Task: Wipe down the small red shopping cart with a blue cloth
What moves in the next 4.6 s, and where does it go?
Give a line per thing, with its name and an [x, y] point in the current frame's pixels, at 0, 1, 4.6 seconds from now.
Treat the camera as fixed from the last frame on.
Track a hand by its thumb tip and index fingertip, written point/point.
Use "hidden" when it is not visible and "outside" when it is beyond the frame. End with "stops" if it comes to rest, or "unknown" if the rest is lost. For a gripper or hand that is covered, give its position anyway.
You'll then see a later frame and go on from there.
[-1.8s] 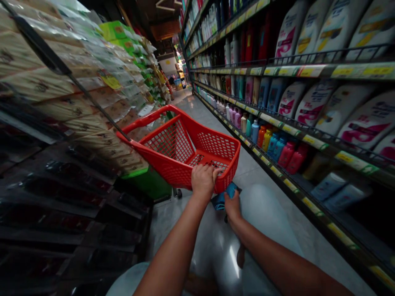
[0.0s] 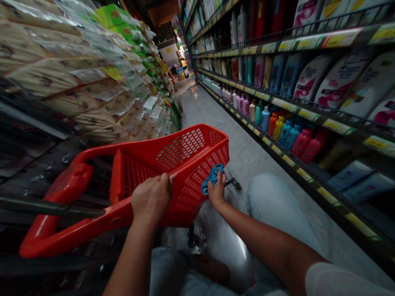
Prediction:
blue cloth: [212, 178] [184, 197] [196, 188]
left hand: [171, 176]/[164, 185] [161, 185]/[152, 196] [95, 221]/[116, 225]
right hand: [209, 179]/[216, 166] [191, 204]/[187, 187] [193, 201]/[190, 185]

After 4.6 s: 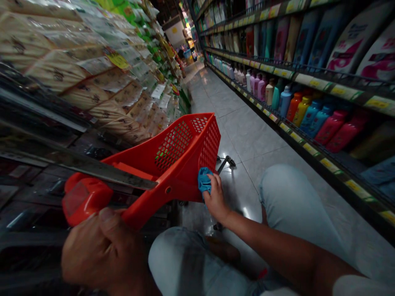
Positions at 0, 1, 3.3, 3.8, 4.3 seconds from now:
small red shopping cart: [170, 167] hidden [128, 197] [122, 188] [138, 193]
blue cloth: [205, 179] [206, 169] [211, 135] [151, 215] [143, 222]
right hand: [202, 192]/[198, 176] [205, 184]/[202, 159] [215, 141]/[206, 141] [160, 211]/[145, 215] [148, 286]/[142, 268]

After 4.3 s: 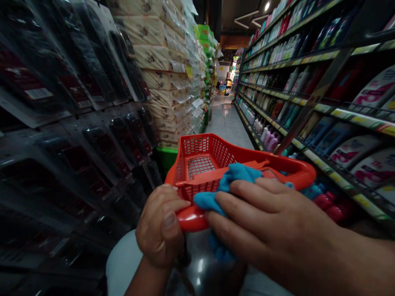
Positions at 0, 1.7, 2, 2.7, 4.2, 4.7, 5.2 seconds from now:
small red shopping cart: [210, 169] [245, 160] [247, 158] [250, 152] [228, 154] [224, 148] [222, 147]
blue cloth: [230, 187] hidden hidden hidden [249, 173] [234, 162] [236, 161]
left hand: [169, 215]/[187, 210] [248, 176]/[240, 163] [249, 174]/[241, 162] [265, 165]/[250, 160] [202, 166]/[194, 172] [205, 165]/[200, 163] [206, 165]/[201, 163]

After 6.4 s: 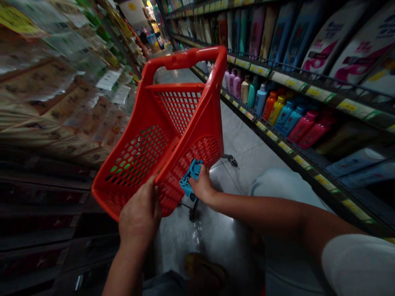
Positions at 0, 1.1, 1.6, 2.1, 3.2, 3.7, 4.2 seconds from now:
blue cloth: hidden [196, 173] [194, 202] [202, 193] [203, 188] [203, 198] [211, 203]
left hand: [154, 191]/[154, 179] [159, 192]/[161, 184] [157, 205]/[159, 194] [177, 191]/[177, 181] [179, 196]/[185, 183] [188, 189]/[188, 188] [191, 187]/[193, 179]

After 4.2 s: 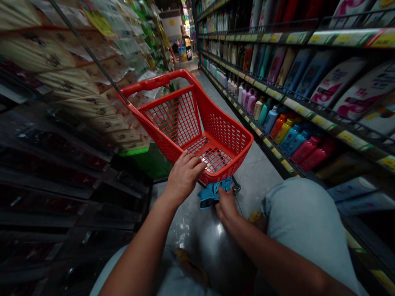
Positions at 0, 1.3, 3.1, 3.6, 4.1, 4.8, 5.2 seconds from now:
small red shopping cart: [191, 132] [172, 139] hidden hidden hidden [173, 150] [175, 150]
blue cloth: [214, 192] [230, 160] [197, 170] [185, 173] [186, 177] [162, 180] [158, 167]
left hand: [204, 170]/[205, 165] [167, 145]/[167, 146] unknown
right hand: [217, 186]/[220, 180] [232, 154]/[236, 149] [194, 175]/[198, 167] [179, 185]/[185, 173] [184, 185]/[186, 174] [162, 190]/[155, 178] [165, 176]/[158, 160]

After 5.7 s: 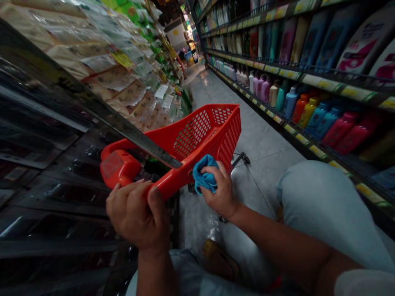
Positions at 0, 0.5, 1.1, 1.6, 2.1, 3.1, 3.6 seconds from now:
small red shopping cart: [188, 148] [186, 146] [157, 154] [156, 167] [151, 178] [149, 176] hidden
blue cloth: [204, 173] [205, 175] [203, 155] [213, 167] [198, 165] [207, 124] [161, 187]
left hand: [153, 190]/[156, 186] [163, 183]/[164, 177] [164, 189]/[169, 176] [82, 226]/[96, 211] [114, 248]/[125, 226] [136, 245]/[150, 227] unknown
right hand: [204, 184]/[202, 175] [208, 181]/[206, 171] [206, 173]/[191, 162] [210, 174]/[211, 175] [190, 177]/[178, 174] [202, 125]/[199, 133] [167, 190]/[138, 199]

